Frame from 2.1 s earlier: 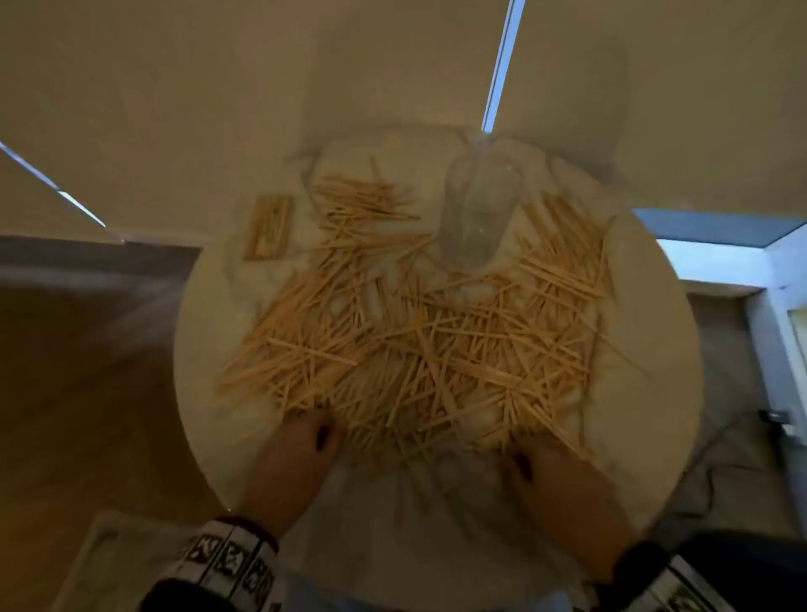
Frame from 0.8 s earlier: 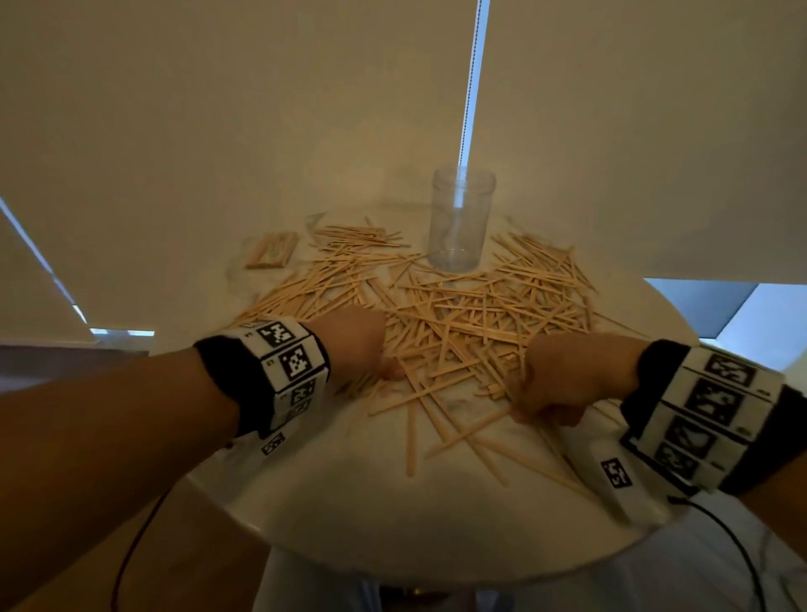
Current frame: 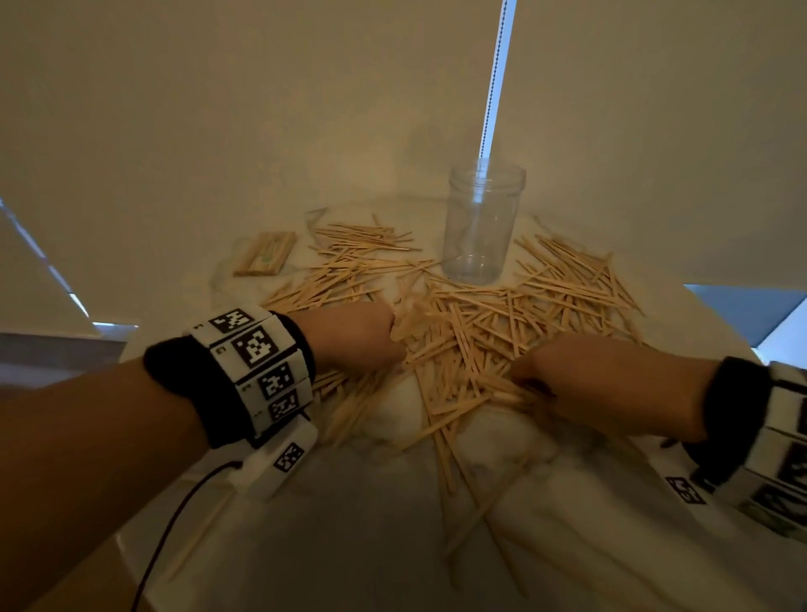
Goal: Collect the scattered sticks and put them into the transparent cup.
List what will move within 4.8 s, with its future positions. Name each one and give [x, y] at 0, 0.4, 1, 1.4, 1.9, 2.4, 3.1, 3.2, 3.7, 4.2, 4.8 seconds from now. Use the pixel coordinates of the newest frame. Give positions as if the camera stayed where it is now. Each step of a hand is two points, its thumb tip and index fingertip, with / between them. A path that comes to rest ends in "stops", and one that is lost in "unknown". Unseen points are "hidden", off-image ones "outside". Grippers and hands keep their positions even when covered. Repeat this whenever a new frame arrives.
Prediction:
bundle of wooden sticks: [398, 331] [401, 254] [460, 229] [421, 209] [417, 228] [388, 209] [389, 198] [395, 203] [431, 225] [446, 306] [437, 278]
left hand: [407, 343]/[382, 354] [412, 266]/[406, 279] [503, 239]/[487, 229] [448, 195]/[452, 216] [441, 213]/[453, 234] [403, 173]/[413, 196] [408, 173]/[415, 181] [417, 180]/[423, 182] [437, 207]/[420, 273] [473, 335]/[444, 337] [409, 187]/[444, 252]
right hand: [539, 397]/[542, 401] [487, 285]/[505, 300] [463, 211]/[464, 236] [455, 246]/[464, 229] [453, 229]/[459, 221] [423, 354]/[452, 386] [392, 354]/[419, 329] [413, 323]/[427, 337] [462, 207]/[480, 199] [459, 246]/[469, 291] [467, 231]/[485, 283]

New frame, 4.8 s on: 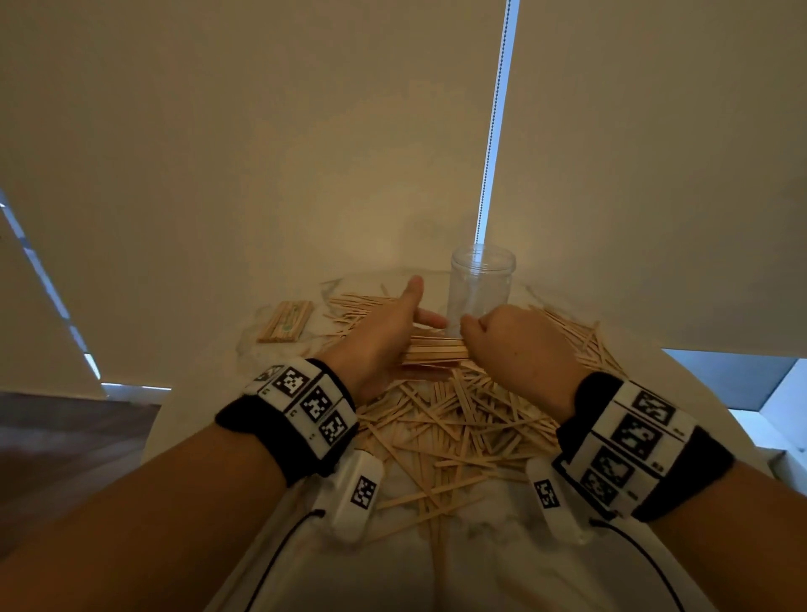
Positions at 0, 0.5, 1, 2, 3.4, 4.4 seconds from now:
bundle of wooden sticks: [444, 351] [449, 335] [527, 230] [476, 307] stops
left hand: [420, 277]/[449, 328] [436, 298]/[435, 326] [481, 274]/[440, 252] [485, 300]/[450, 297] [373, 430]/[348, 388] [382, 404]/[357, 402]
right hand: [468, 311]/[485, 354] [458, 302]/[473, 339] [539, 203]/[557, 238] [467, 232]/[480, 248] [472, 431]/[494, 432] [469, 440]/[491, 438]

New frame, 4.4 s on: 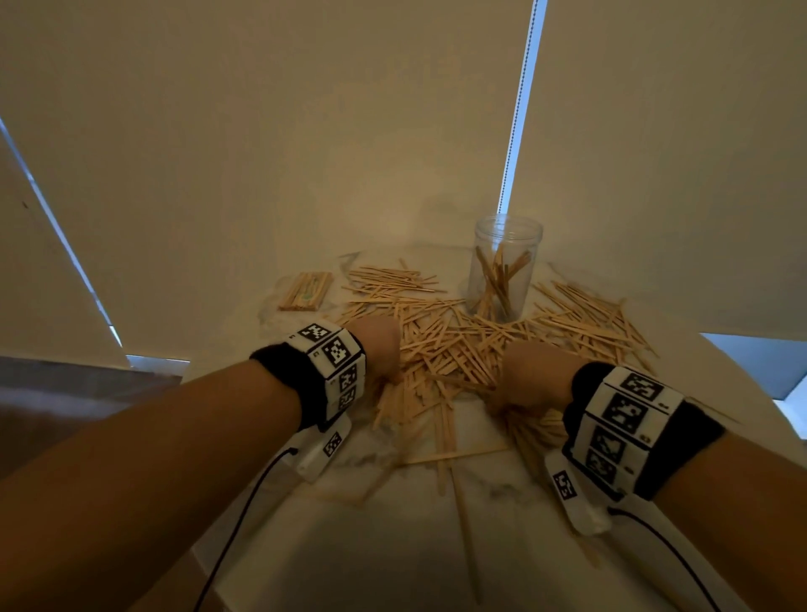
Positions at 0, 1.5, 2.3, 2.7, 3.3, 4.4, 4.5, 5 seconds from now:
bundle of wooden sticks: hidden [440, 290] [441, 275] [444, 277] [444, 282] [486, 285] [500, 288] [496, 305]
left hand: [403, 370]/[379, 367] [465, 288]/[469, 299] [454, 275]/[464, 282] [460, 273]/[471, 293] [461, 273]/[468, 296] [511, 279]/[506, 312] [528, 294]/[511, 323] [530, 317]/[510, 334]
right hand: [491, 406]/[514, 404] [449, 334]/[459, 334] [471, 291]/[480, 293] [467, 314]/[473, 318] [506, 280]/[515, 280] [503, 211]/[507, 221] [515, 203]/[531, 192] [507, 237]/[504, 282]

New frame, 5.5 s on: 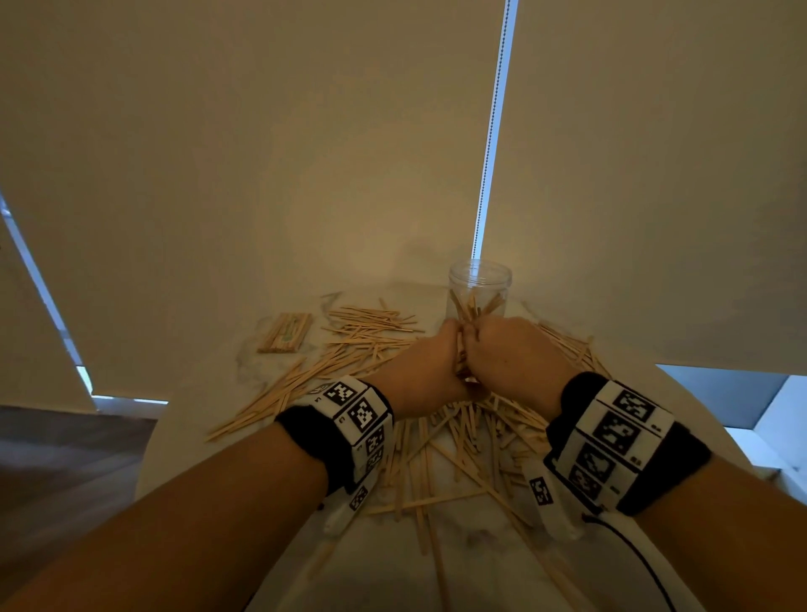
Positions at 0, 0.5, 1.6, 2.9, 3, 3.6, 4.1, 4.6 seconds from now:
bundle of wooden sticks: [463, 353] [455, 350] [448, 348] [514, 250] [505, 260] [473, 282] [475, 294] [475, 315]
left hand: [491, 392]/[471, 329] [484, 398]/[485, 322] [447, 323]/[433, 345] [461, 298]/[435, 282] [495, 298]/[444, 272] [493, 308]/[466, 277] [494, 309]/[467, 277] [473, 325]/[446, 316]
right hand: [471, 328]/[471, 342] [467, 358]/[467, 352] [461, 305]/[477, 352] [535, 214]/[550, 236] [523, 226]/[532, 239] [460, 264]/[490, 263] [474, 258]/[475, 265] [463, 245]/[477, 260]

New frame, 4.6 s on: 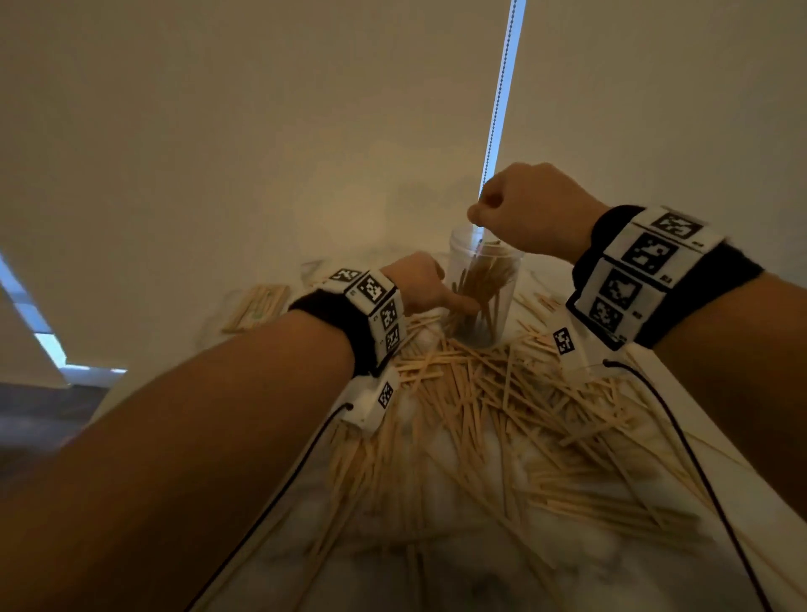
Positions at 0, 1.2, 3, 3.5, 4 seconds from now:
left hand: [481, 305]/[447, 293] [279, 551]/[248, 564] [385, 400]/[329, 449] [401, 411]/[331, 438] [387, 430]/[361, 437]
right hand: [472, 204]/[490, 224] [607, 603]/outside unknown

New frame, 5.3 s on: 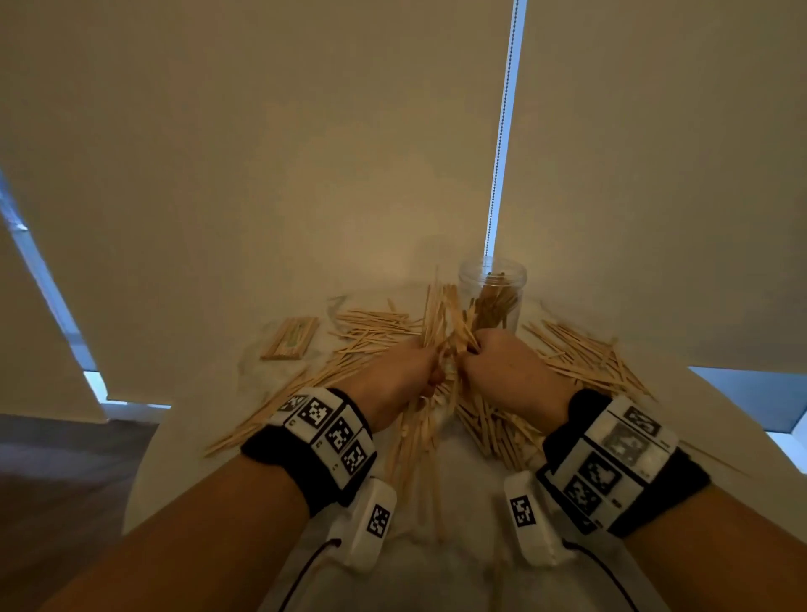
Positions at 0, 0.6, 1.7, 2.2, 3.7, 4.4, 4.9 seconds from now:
bundle of wooden sticks: [444, 334] [430, 315] [433, 285] [439, 297] [499, 284] [476, 304] [460, 298]
left hand: [434, 362]/[443, 362] [434, 296]/[452, 324] [450, 271]/[457, 292] [446, 271]/[454, 295] [512, 300]/[491, 332] [482, 352]/[493, 276] [404, 225]/[439, 263]
right hand: [462, 355]/[463, 373] [442, 320]/[444, 350] [458, 286]/[467, 291] [492, 301]/[479, 310] [494, 254]/[525, 221] [464, 296]/[478, 321] [496, 277]/[500, 306]

